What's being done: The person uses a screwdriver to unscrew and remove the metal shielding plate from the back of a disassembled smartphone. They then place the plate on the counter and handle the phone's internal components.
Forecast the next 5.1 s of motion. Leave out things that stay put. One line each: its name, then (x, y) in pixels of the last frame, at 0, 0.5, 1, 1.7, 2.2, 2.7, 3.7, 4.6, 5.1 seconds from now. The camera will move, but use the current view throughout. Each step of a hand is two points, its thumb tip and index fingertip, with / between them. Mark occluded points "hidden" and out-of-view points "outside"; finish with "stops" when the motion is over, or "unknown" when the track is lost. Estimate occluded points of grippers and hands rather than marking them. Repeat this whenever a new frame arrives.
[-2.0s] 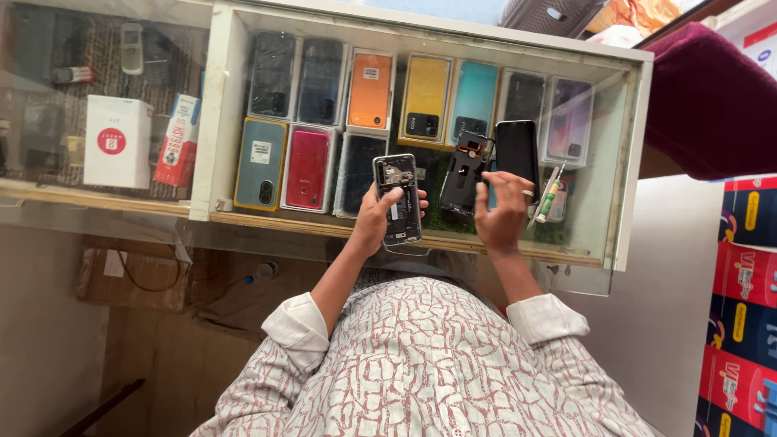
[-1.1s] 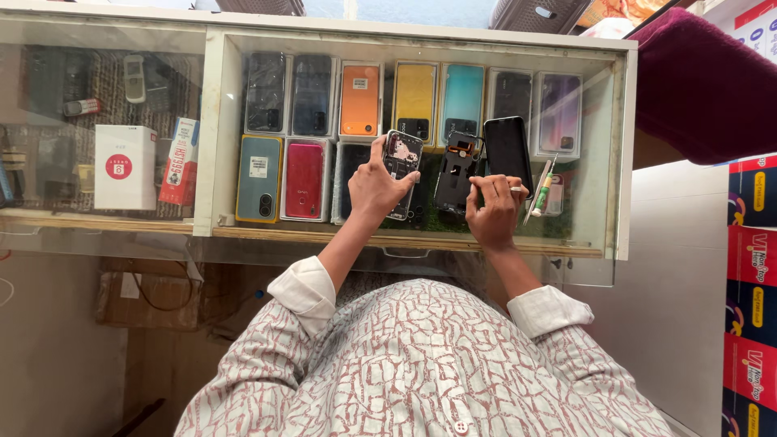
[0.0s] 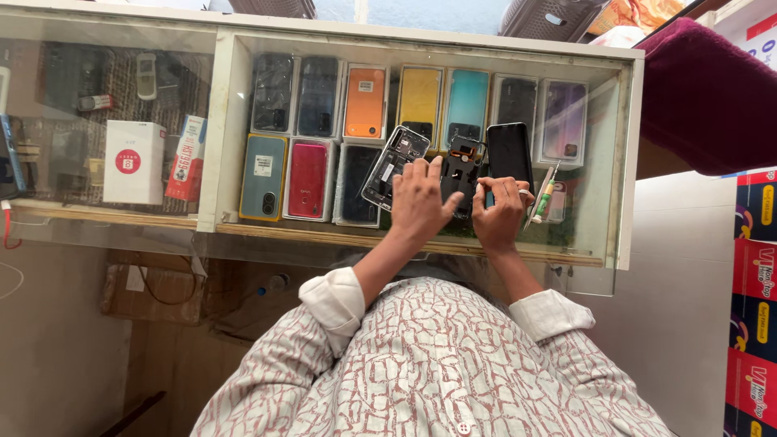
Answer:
left hand: (468, 189)/(440, 142) (468, 194)/(446, 152) (466, 166)/(461, 164) (470, 174)/(466, 166) (528, 127)/(529, 120) (466, 210)/(439, 163) (456, 195)/(437, 175) (451, 183)/(446, 176) (444, 178)/(438, 164)
right hand: (473, 166)/(473, 162) (460, 167)/(466, 163) (455, 165)/(465, 166) (513, 141)/(520, 135) (518, 186)/(526, 186) (451, 198)/(470, 175) (462, 183)/(480, 171) (456, 187)/(455, 194) (450, 185)/(450, 199)

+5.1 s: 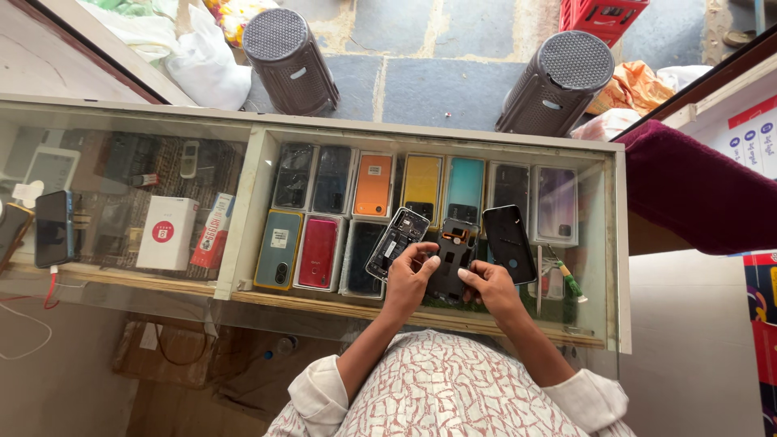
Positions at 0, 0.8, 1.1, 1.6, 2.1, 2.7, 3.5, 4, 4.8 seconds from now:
left hand: (443, 254)/(439, 241) (452, 268)/(449, 269) (453, 268)/(449, 272) stops

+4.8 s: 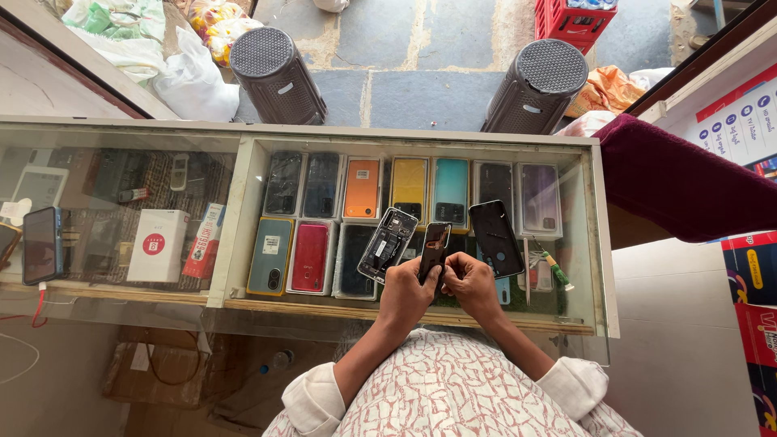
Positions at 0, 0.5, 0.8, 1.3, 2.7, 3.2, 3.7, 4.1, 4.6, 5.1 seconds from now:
black phone back plate with orange flex cable: (432, 257) (432, 259) (437, 257) (435, 255) (441, 256) (443, 251) (443, 253) (407, 242) (419, 249) (429, 253)
left hand: (439, 266)/(435, 272) (440, 268)/(437, 269) (445, 267)/(441, 268) (442, 263)/(439, 267) (450, 259)/(447, 261) (453, 257)/(450, 259) (449, 258)/(448, 258) (418, 240)/(417, 243) (427, 249)/(428, 249) (436, 258)/(434, 258)
right hand: (434, 254)/(433, 263) (437, 256)/(435, 262) (442, 255)/(441, 261) (443, 257)/(447, 258) (459, 269)/(461, 269) (465, 249)/(457, 251) (461, 249)/(451, 255) (435, 276)/(434, 287) (440, 256)/(439, 251) (438, 246)/(436, 249)

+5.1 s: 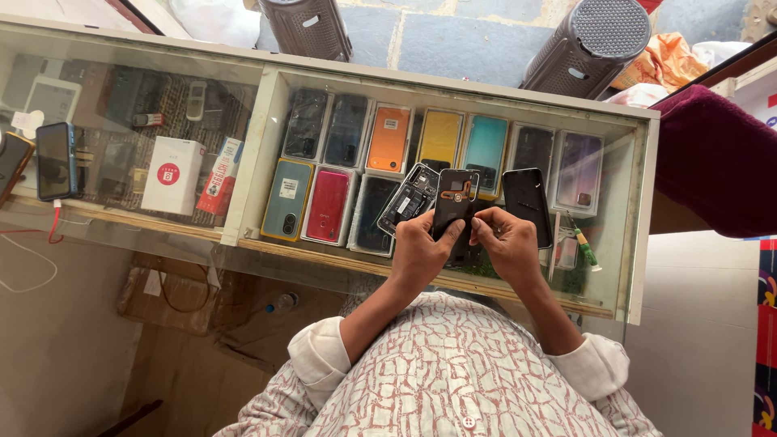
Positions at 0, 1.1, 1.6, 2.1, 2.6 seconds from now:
right hand: (465, 210)/(462, 213) (485, 204)/(491, 209) (508, 188)/(511, 188) (473, 208)/(471, 205) (467, 212)/(470, 217)

